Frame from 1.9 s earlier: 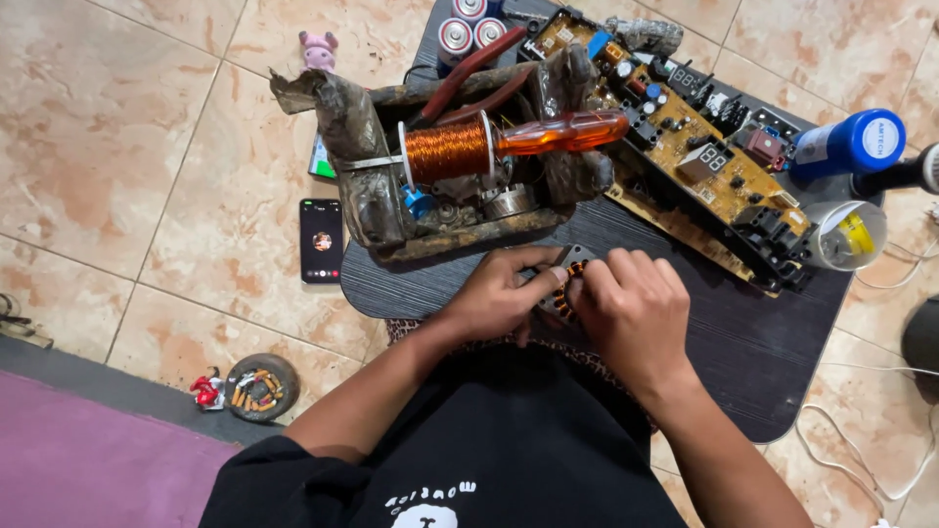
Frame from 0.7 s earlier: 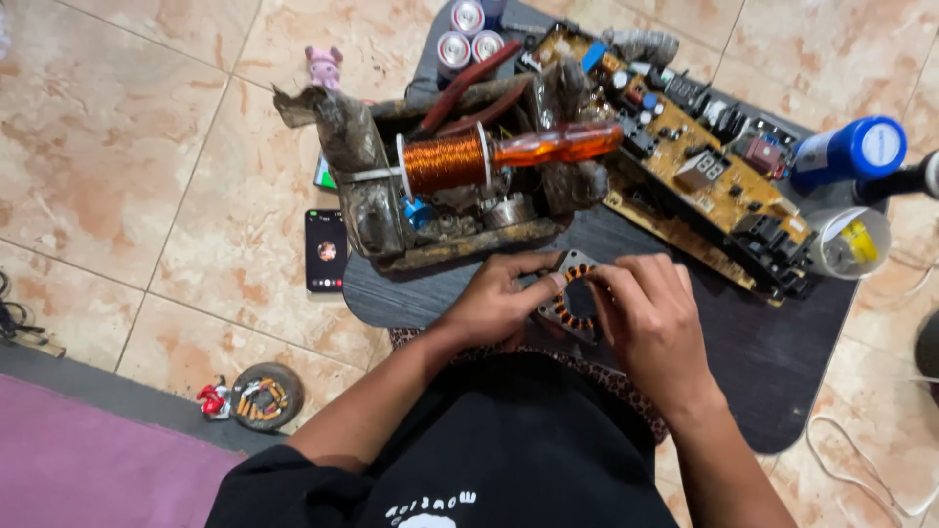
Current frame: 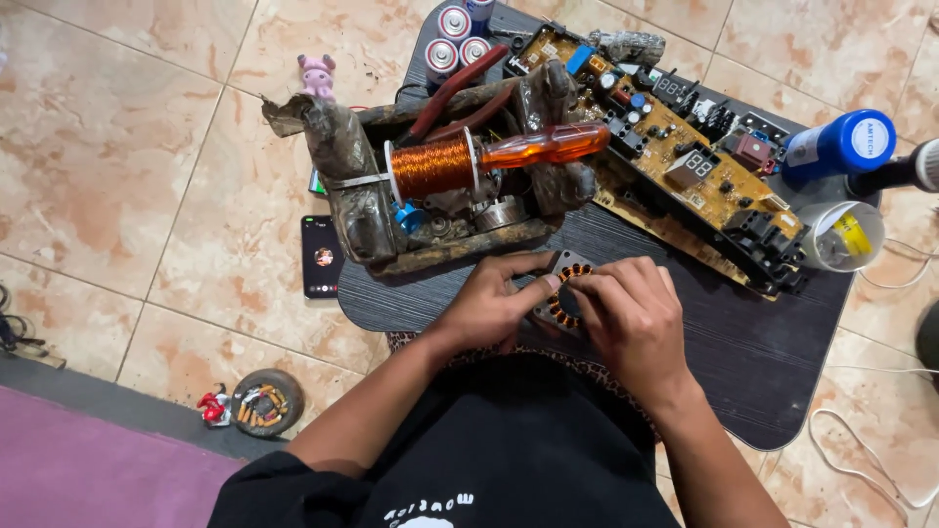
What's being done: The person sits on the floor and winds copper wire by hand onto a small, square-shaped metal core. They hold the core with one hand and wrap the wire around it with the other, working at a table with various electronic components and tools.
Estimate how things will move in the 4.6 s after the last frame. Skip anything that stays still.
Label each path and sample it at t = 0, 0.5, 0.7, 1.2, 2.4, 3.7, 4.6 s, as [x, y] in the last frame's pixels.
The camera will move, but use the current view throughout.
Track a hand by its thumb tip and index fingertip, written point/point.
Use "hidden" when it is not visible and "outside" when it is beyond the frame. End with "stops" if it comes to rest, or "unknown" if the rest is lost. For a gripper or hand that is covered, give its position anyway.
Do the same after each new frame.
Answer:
right hand: [577, 283]/[575, 283] [583, 274]/[577, 269] [586, 273]/[584, 270] [590, 287]/[582, 260] [559, 318]/[558, 282] [552, 309]/[562, 280] [550, 325]/[576, 275]

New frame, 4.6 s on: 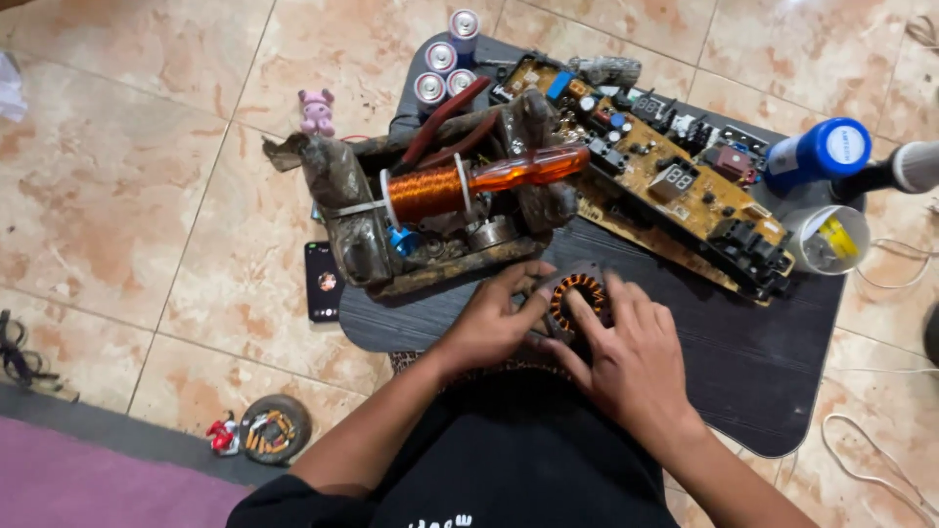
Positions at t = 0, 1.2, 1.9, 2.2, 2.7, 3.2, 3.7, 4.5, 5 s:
square metal stator core with copper windings: [578, 299] [585, 316] [579, 321] [581, 319] [585, 317] [587, 318] [577, 325] [579, 329] [578, 319]
left hand: [550, 291]/[555, 272] [567, 300]/[576, 298] [562, 304]/[572, 300] [558, 302]/[569, 296] [564, 303]/[576, 295] [565, 302]/[577, 294] [558, 301]/[573, 298] [556, 297]/[573, 299] [551, 293]/[566, 293]
right hand: [550, 342]/[572, 292] [588, 299]/[616, 303] [587, 310]/[602, 314] [581, 313]/[597, 315] [591, 310]/[599, 314] [584, 307]/[586, 305] [579, 299]/[582, 297] [585, 294]/[592, 293] [591, 311]/[596, 307]

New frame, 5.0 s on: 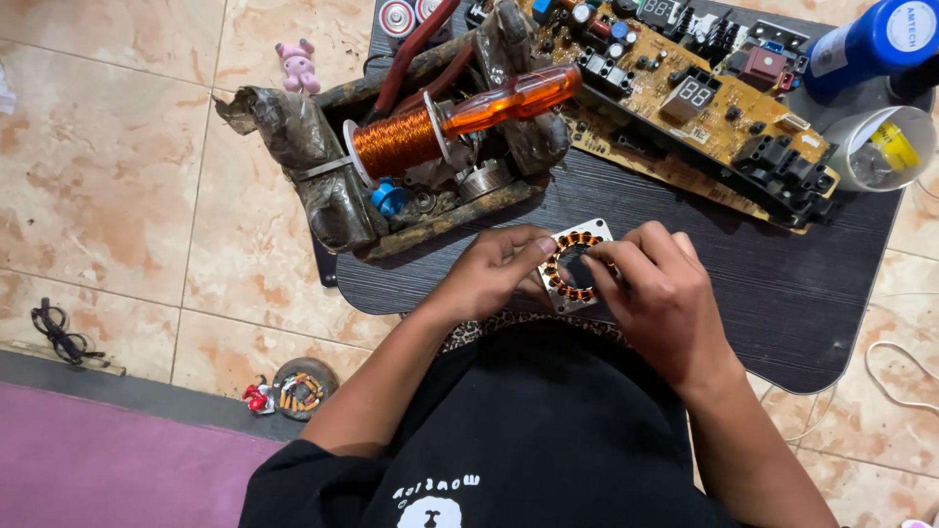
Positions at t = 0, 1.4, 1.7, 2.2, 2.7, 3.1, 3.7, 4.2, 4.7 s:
left hand: [545, 241]/[564, 239] [558, 253]/[568, 237] [559, 253]/[567, 255] [560, 257]/[563, 247] [560, 257]/[563, 247] [559, 257]/[564, 249] [552, 255]/[560, 255] [547, 254]/[564, 242] [554, 272]/[567, 261]
right hand: [589, 257]/[594, 252] [579, 255]/[603, 277] [580, 255]/[609, 284] [581, 268]/[595, 262] [575, 258]/[581, 261] [580, 255]/[578, 254] [598, 243]/[594, 240] [592, 250]/[591, 223] [566, 259]/[553, 229]

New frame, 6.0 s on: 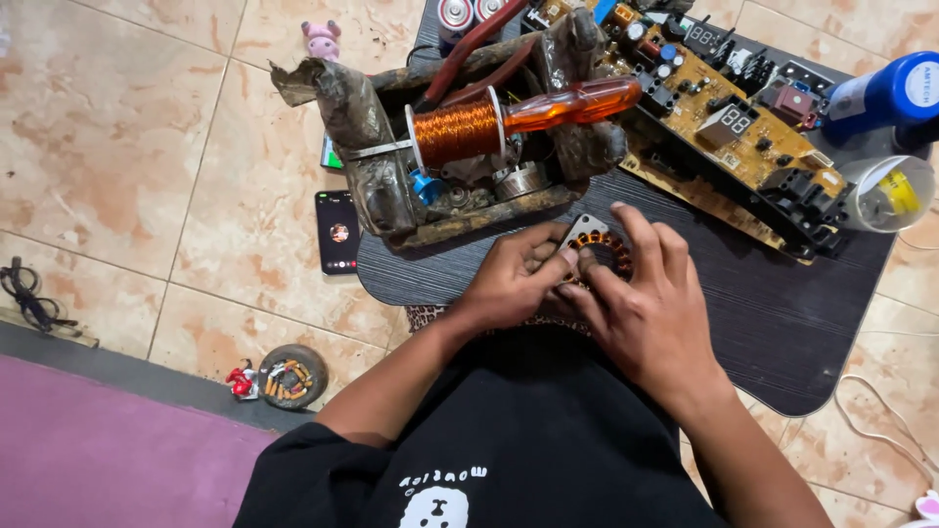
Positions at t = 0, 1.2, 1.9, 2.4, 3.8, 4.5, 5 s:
square metal stator core with copper windings: [596, 258] [603, 248] [607, 251] [606, 255] [603, 276] [595, 266] [586, 260]
left hand: [574, 252]/[587, 243] [574, 254]/[570, 243] [583, 256]/[581, 234] [586, 258]/[581, 238] [585, 282]/[590, 246] [581, 255]/[587, 230] [575, 249]/[580, 223]
right hand: [566, 283]/[584, 259] [571, 275]/[591, 238] [597, 266]/[608, 247] [623, 245]/[634, 241] [621, 260]/[632, 257] [604, 262]/[608, 247] [572, 282]/[585, 247]

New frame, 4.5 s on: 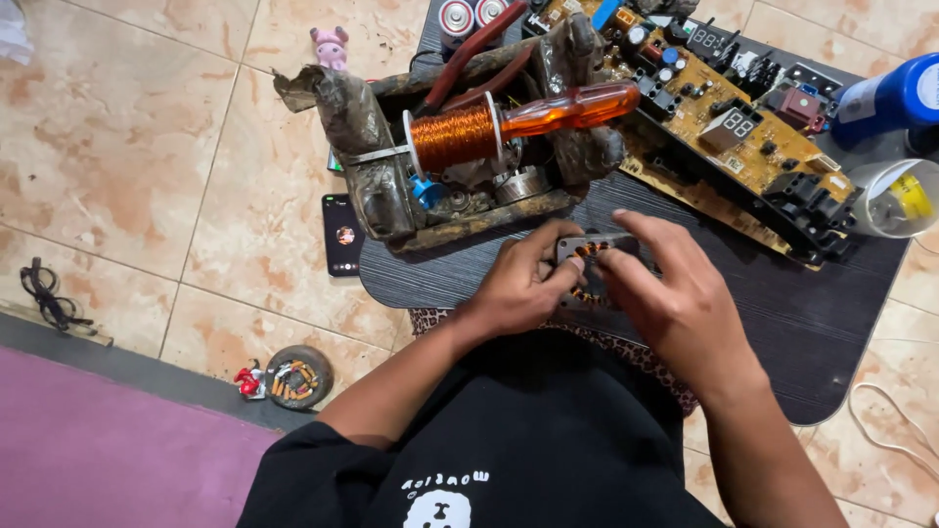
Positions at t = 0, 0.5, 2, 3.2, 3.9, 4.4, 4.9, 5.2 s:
left hand: [581, 261]/[588, 235] [575, 254]/[581, 229] [572, 259]/[592, 222] [558, 251]/[576, 222] [557, 252]/[577, 222] [562, 259]/[582, 231] [567, 257]/[576, 242] [572, 263]/[587, 238]
right hand: [603, 268]/[606, 253] [571, 287]/[584, 252] [590, 250]/[605, 257] [572, 272]/[578, 256] [581, 269]/[591, 264] [574, 262]/[584, 244] [634, 259]/[630, 248] [676, 262]/[680, 244]

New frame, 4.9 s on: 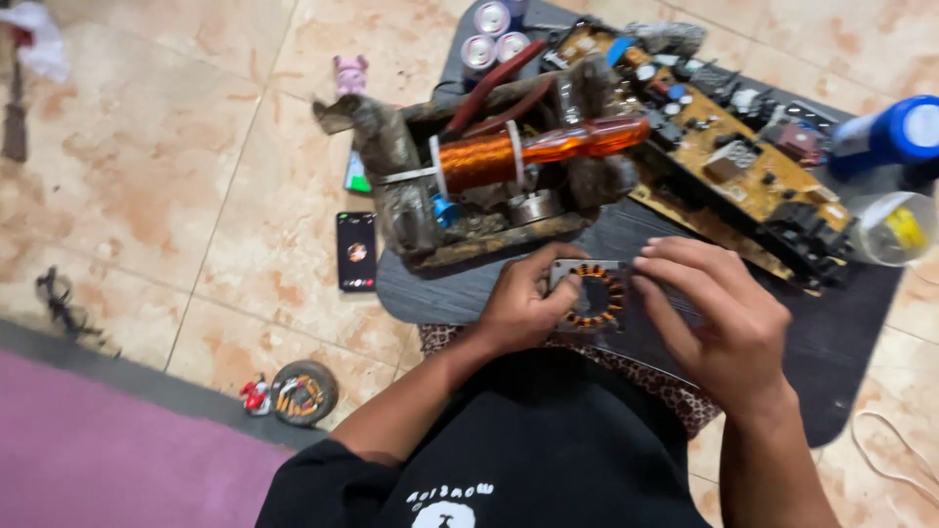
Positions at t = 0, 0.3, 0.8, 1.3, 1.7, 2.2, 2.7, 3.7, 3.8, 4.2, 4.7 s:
square metal stator core with copper windings: [590, 295] [600, 296] [600, 297] [597, 299] [592, 301] [594, 302] [597, 298] [601, 282] [607, 282] stops
left hand: [576, 278]/[585, 263] [581, 283]/[596, 260] [596, 284]/[603, 260] [582, 293]/[595, 259] [579, 292]/[596, 263] [580, 290]/[603, 264] [579, 282]/[598, 258] [580, 274]/[591, 248] [585, 274]/[598, 251] [571, 270]/[595, 240] [577, 265]/[598, 237]
right hand: [642, 279]/[639, 268] [682, 283]/[685, 266] [609, 282]/[609, 265] [601, 280]/[608, 268] [596, 286]/[608, 281] [598, 284]/[606, 278] [608, 294]/[634, 298] [596, 317]/[604, 277] [598, 314]/[607, 279] [605, 293]/[610, 279] [601, 288]/[609, 277]

